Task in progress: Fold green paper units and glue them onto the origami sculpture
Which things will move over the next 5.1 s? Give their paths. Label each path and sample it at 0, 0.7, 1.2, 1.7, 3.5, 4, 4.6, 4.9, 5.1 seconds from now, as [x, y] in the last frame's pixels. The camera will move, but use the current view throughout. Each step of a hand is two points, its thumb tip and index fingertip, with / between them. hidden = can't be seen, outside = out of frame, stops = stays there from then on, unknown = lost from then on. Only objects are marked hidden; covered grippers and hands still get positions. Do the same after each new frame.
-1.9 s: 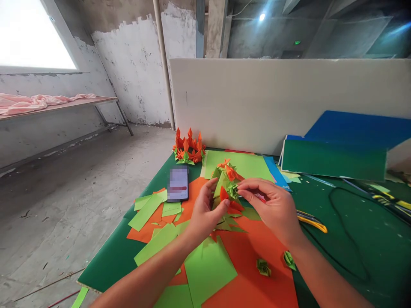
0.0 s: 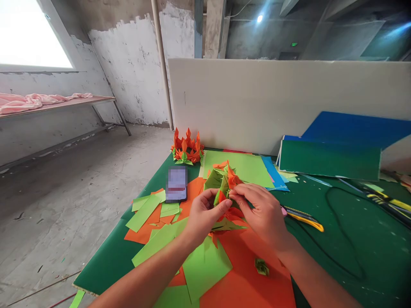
green and orange origami crown sculpture: [223, 193] [230, 190] [224, 188] [229, 182] [218, 189] [223, 192] stops
pink hot glue gun: [282, 210] [282, 210] [282, 210] [282, 210] hidden [266, 164] [262, 166] stops
small folded green paper unit: [228, 193] [232, 182] [223, 173] hidden hidden hidden hidden hidden hidden
left hand: [233, 201]/[226, 196] [233, 200]/[230, 184] [215, 184]/[210, 176] [221, 198]/[225, 193] [212, 185]/[209, 169] [219, 189]/[220, 179] stops
right hand: [236, 194]/[230, 195] [254, 184]/[250, 179] [246, 203]/[248, 188] [249, 183]/[251, 177] unknown

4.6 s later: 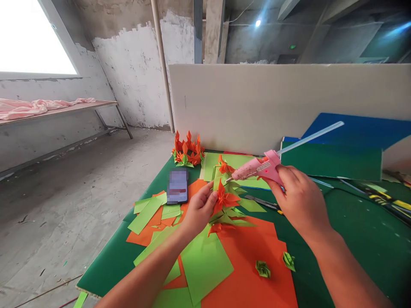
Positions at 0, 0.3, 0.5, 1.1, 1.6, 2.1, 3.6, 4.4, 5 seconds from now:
pink hot glue gun: [260, 168] [260, 168] [261, 168] [259, 169] [270, 167] [270, 188] [284, 207] stops
small folded green paper unit: [263, 269] [263, 269] [263, 269] [263, 269] [263, 269] [263, 269] [238, 219] [230, 190] [228, 188]
left hand: [220, 192]/[220, 181] [219, 192]/[220, 181] [219, 192]/[219, 181] [219, 191]/[219, 181] [215, 189]/[216, 179] [211, 186]/[211, 176] [217, 192]/[214, 181] [222, 197]/[218, 188] [222, 198]/[217, 189]
right hand: [269, 178]/[268, 171] [265, 179]/[270, 171] [264, 179]/[271, 172] [267, 178]/[269, 173] [274, 173]/[282, 174] [272, 187]/[278, 198] [247, 224]/[242, 220] [235, 195]/[234, 192] [232, 193]/[229, 191]

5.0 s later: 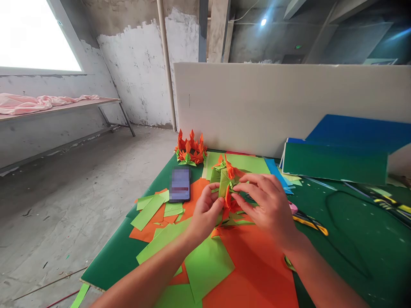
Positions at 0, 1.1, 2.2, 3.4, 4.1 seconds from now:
small folded green paper unit: [234, 187] [233, 190] [233, 190] [232, 191] [236, 177]
left hand: [228, 196]/[223, 187] [225, 195]/[223, 190] [226, 195]/[222, 191] [227, 197]/[223, 194] [226, 197]/[224, 178]
right hand: [238, 192]/[235, 190] [240, 193]/[238, 195] [241, 193]/[234, 192] [240, 193]/[233, 192] [258, 183]/[249, 178]

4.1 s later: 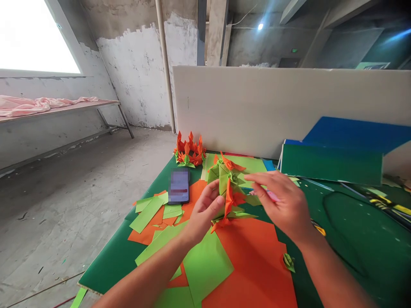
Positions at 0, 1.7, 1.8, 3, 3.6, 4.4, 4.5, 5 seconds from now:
green and orange origami crown sculpture: [228, 190] [224, 183] [225, 190] [230, 202] stops
pink hot glue gun: [272, 196] [284, 171] [299, 160] [256, 171] stops
left hand: [225, 198]/[223, 180] [219, 196]/[227, 192] stops
right hand: [256, 185]/[246, 180] [299, 173]/[297, 180] [310, 168]/[305, 173] [261, 181]/[264, 169] [267, 178]/[269, 167] [265, 180]/[270, 167] [265, 179]/[269, 169] [269, 178]/[268, 169]

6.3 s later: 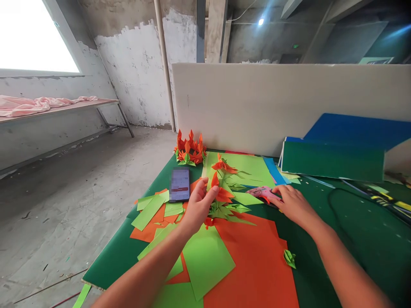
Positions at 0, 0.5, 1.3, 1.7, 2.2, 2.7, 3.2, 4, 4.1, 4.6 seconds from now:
green and orange origami crown sculpture: [222, 192] [224, 192] [228, 194] [227, 194] [226, 198] [224, 198] [225, 199] stops
pink hot glue gun: [265, 194] [280, 203] stops
small folded green paper unit: [290, 258] [290, 258] [278, 234] [245, 191] [230, 187] [228, 186] [229, 188] [227, 188] [226, 188] [224, 191]
left hand: [217, 186]/[213, 179] [217, 187]/[213, 180] [223, 191]/[216, 181] [225, 192]/[220, 183] [227, 198]/[221, 186] [228, 198]/[225, 186] [231, 201]/[227, 189] [233, 202]/[229, 189] [232, 200]/[228, 189] [228, 194]/[223, 195]
right hand: [269, 195]/[274, 196] [295, 257]/[276, 245] [274, 228]/[274, 229] [249, 186]/[247, 184] [237, 187]/[233, 188] [237, 186]/[233, 186] [239, 186]/[234, 189] [235, 187]/[230, 190] [235, 187]/[229, 189] [234, 192]/[226, 192]

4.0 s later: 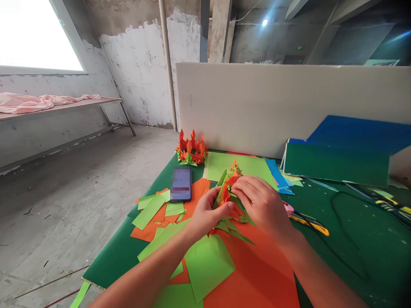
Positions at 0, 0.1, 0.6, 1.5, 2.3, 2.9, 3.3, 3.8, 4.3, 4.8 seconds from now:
small folded green paper unit: [230, 189] [229, 189] [227, 192] [226, 191] [224, 192] [222, 193] stops
left hand: [236, 203]/[231, 190] [235, 202]/[231, 190] [231, 195]/[225, 195] [232, 196]/[225, 195] [227, 195]/[224, 193] [227, 194]/[225, 195] stops
right hand: [238, 188]/[232, 191] [238, 188]/[232, 189] [237, 193]/[228, 193] [236, 192]/[228, 192] [234, 194]/[233, 195] [232, 195]/[231, 193] [231, 195]/[231, 198] stops

